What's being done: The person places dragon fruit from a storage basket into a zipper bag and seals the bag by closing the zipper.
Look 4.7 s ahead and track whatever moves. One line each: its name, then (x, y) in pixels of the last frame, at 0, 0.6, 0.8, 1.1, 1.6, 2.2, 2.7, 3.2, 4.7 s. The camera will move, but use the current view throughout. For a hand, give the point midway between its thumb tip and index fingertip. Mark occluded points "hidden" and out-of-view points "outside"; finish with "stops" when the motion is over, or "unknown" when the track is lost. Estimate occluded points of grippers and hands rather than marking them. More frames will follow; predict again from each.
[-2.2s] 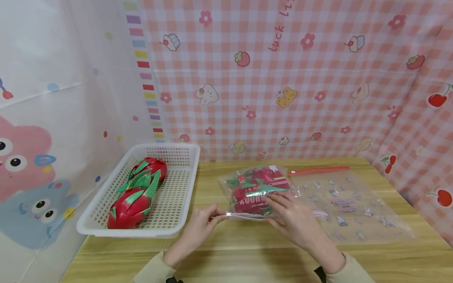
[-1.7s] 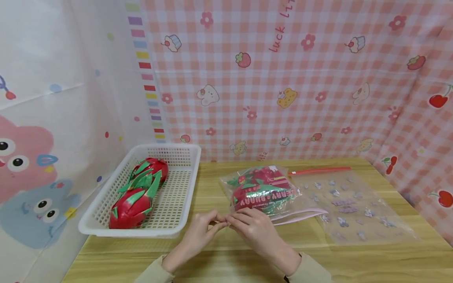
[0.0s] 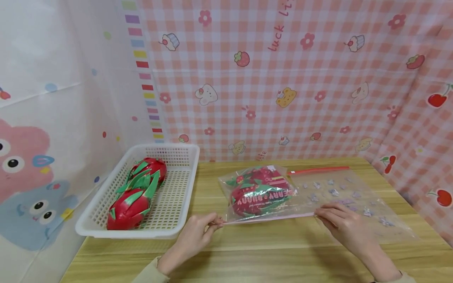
pink-zipper bag of dragon fruit: (261, 194) (261, 194) (260, 195) (256, 196) (235, 191) (234, 192) stops
left hand: (222, 222) (248, 209) (248, 207) (242, 209) (221, 200) (243, 202) (289, 191) (307, 193) (312, 212)
right hand: (309, 213) (286, 201) (284, 201) (277, 201) (255, 194) (262, 195) (314, 176) (348, 179) (371, 195)

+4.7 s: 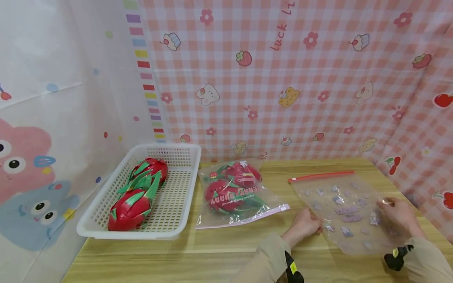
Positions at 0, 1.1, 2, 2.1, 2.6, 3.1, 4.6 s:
clear red-zipper bag: (347, 210) (352, 191) (341, 170) (340, 170) (331, 171) (324, 171) (303, 194)
left hand: (315, 214) (317, 196) (294, 175) (289, 175) (286, 162) (281, 150) (288, 169)
right hand: (375, 196) (386, 179) (381, 170) (379, 171) (372, 174) (362, 187) (287, 173)

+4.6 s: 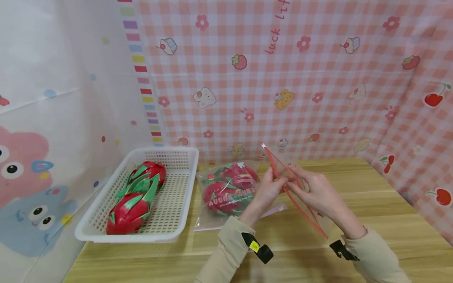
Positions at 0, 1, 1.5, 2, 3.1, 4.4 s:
clear red-zipper bag: (299, 193) (298, 184) (295, 180) (298, 176) (294, 177) (297, 179)
left hand: (285, 170) (273, 175) (265, 171) (264, 175) (249, 162) (153, 195)
right hand: (283, 173) (298, 158) (298, 160) (305, 147) (303, 150) (307, 153)

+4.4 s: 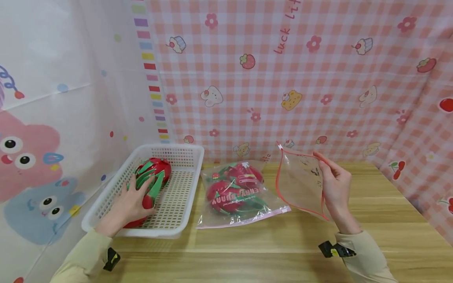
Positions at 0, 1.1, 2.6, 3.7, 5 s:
red and green dragon fruit: (136, 207) (142, 201) (161, 182) (219, 177) (266, 181)
left hand: (157, 191) (158, 195) (175, 176) (222, 169) (259, 159)
right hand: (313, 155) (313, 155) (314, 156) (310, 155) (303, 157)

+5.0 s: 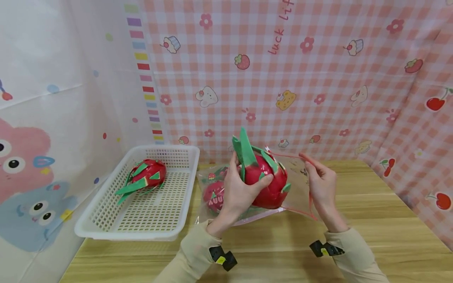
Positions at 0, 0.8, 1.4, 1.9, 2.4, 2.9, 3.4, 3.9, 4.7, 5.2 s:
clear red-zipper bag: (297, 185) (299, 191) (298, 193) (302, 196) (298, 196) (293, 189) (291, 193) (293, 191) (302, 190) (297, 196)
red and green dragon fruit: (263, 180) (273, 181) (277, 176) (281, 183) (283, 185) (291, 200) (292, 205) (291, 209) (297, 209) (296, 214)
left hand: (256, 159) (264, 157) (267, 152) (277, 161) (281, 167) (276, 172) (256, 191) (267, 178) (269, 178) (262, 176)
right hand: (299, 156) (295, 156) (295, 157) (292, 153) (287, 153) (296, 151) (303, 152) (302, 150) (315, 141) (308, 150)

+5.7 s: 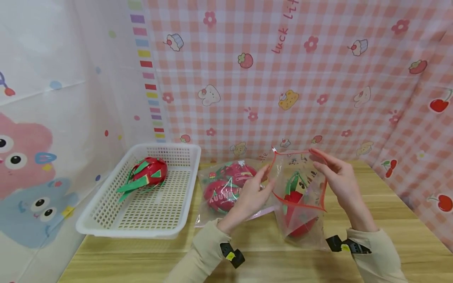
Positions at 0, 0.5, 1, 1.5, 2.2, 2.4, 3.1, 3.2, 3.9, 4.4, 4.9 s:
red and green dragon fruit: (149, 172) (149, 172) (149, 172) (152, 172) (152, 172) (153, 173) (164, 164) (167, 161) (196, 154) (218, 154) (244, 159)
left hand: (270, 170) (255, 159) (177, 154) (162, 163) (158, 169) (159, 170) (170, 161) (172, 159) (199, 152) (218, 154) (240, 162)

